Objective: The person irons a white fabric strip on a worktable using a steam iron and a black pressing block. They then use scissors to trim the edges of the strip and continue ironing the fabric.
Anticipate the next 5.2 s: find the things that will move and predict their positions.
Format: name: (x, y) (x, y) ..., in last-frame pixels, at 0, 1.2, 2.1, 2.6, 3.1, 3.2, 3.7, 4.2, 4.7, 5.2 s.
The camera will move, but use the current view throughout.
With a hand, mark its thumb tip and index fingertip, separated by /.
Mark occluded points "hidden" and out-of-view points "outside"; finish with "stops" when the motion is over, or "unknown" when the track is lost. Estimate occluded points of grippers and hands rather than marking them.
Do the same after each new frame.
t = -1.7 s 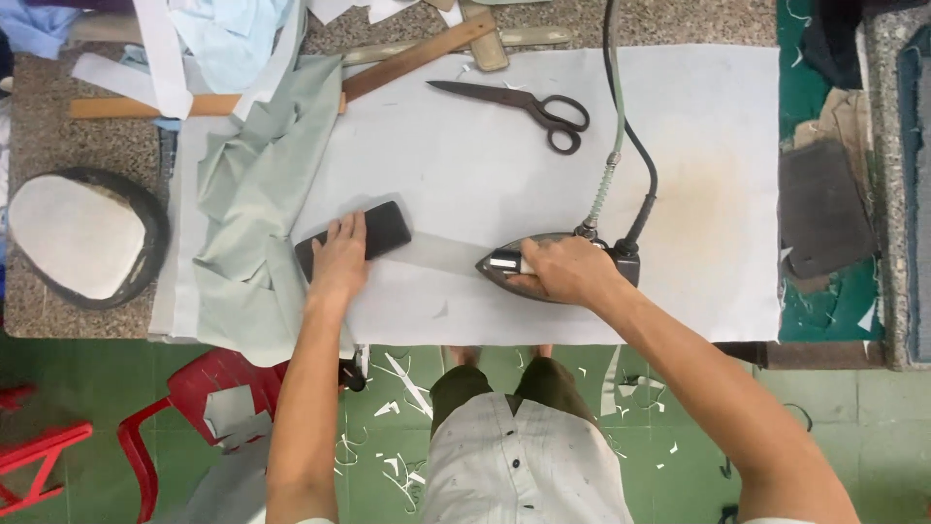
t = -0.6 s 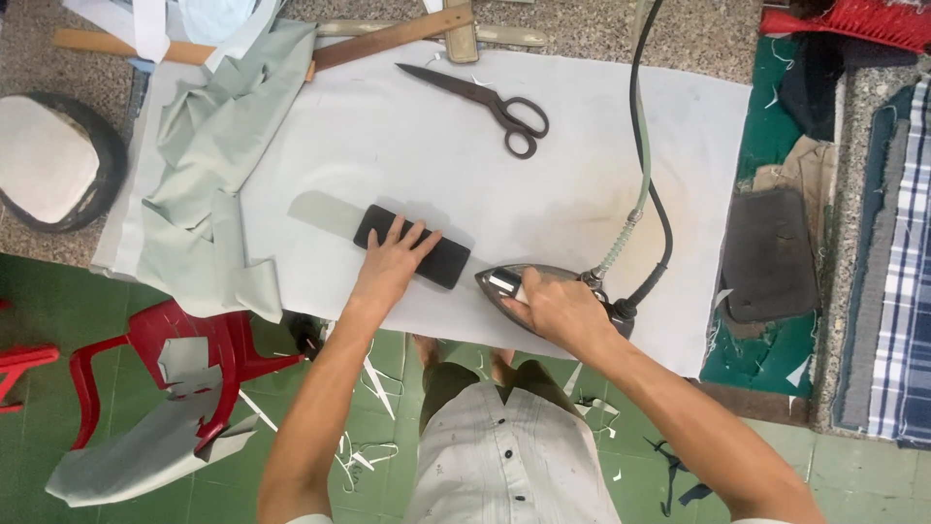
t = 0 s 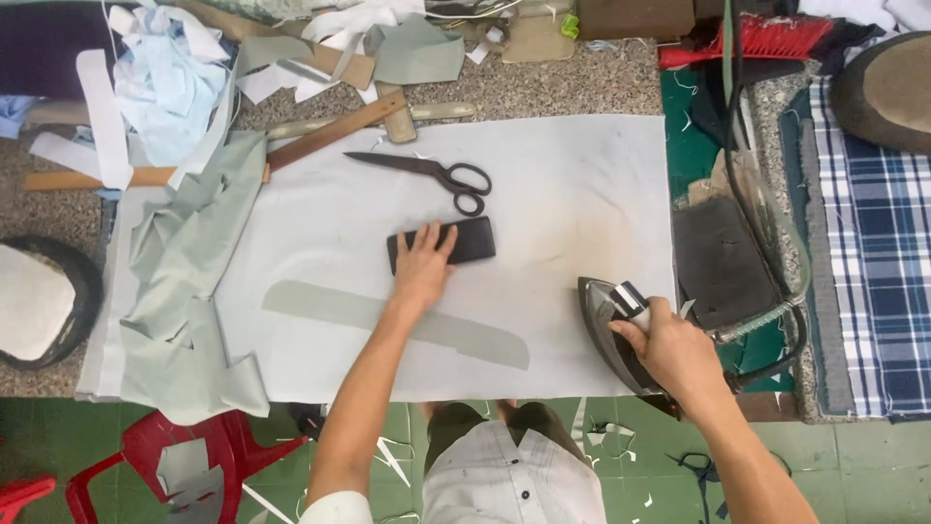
steam iron: (640, 342) (563, 260) (563, 260) (563, 260) (563, 260) (563, 260) (568, 206) (561, 201) stops
black pressing block: (441, 245) (464, 180) stops
grey-green and white collar strip: (400, 322) (400, 322) (377, 310) (306, 261) (234, 116) stops
large grey-green fabric: (189, 284) (189, 284) (189, 284) (189, 284) (189, 284) (189, 284) (189, 284) (185, 273) (181, 275) (244, 282)
small grey-green fabric scrap: hidden hidden hidden hidden hidden hidden hidden hidden (414, 293) (425, 237)
left hand: (451, 266)/(455, 228) (304, 336)/(299, 316) (269, 304)/(265, 286) (175, 265)/(176, 257) (222, 201)/(211, 168) (261, 229)/(251, 199) (218, 297)/(214, 292) (151, 334)/(146, 334) (163, 347)/(150, 344) (337, 346)/(335, 334)
right hand: (613, 330)/(653, 318) (306, 480)/(317, 499) (405, 336)/(406, 305) (386, 264)/(386, 244) (412, 157)/(414, 130) (488, 187)/(499, 169) (574, 189)/(594, 177) (322, 342)/(316, 335) (428, 298)/(434, 291) (431, 240)/(440, 239)

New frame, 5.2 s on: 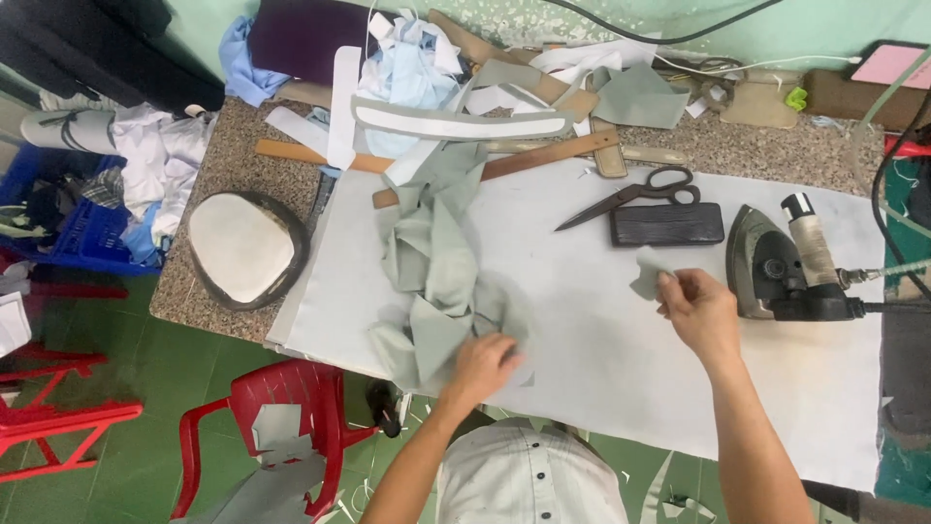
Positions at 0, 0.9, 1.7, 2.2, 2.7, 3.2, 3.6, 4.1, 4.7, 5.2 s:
large grey-green fabric: (439, 277) (544, 272) (576, 316) (575, 314) (615, 278) (564, 70) (591, 105) (585, 343) (502, 197) (466, 281)
small grey-green fabric scrap: (649, 274) (348, 142) stops
left hand: (520, 357)/(516, 345) (424, 291)/(432, 269) (433, 357)/(427, 315) (486, 294)/(479, 285) (437, 292)/(433, 289) (233, 120)/(264, 104) (197, 112)/(222, 107) (294, 276)/(306, 277) (576, 388)/(557, 378) (474, 365)/(466, 357)
right hand: (663, 279)/(667, 279) (661, 271)/(675, 273) (648, 399)/(643, 383) (563, 272)/(553, 256) (660, 236)/(667, 215) outside outside (889, 320)/(876, 283) (361, 246)/(311, 215) (558, 371)/(563, 340)

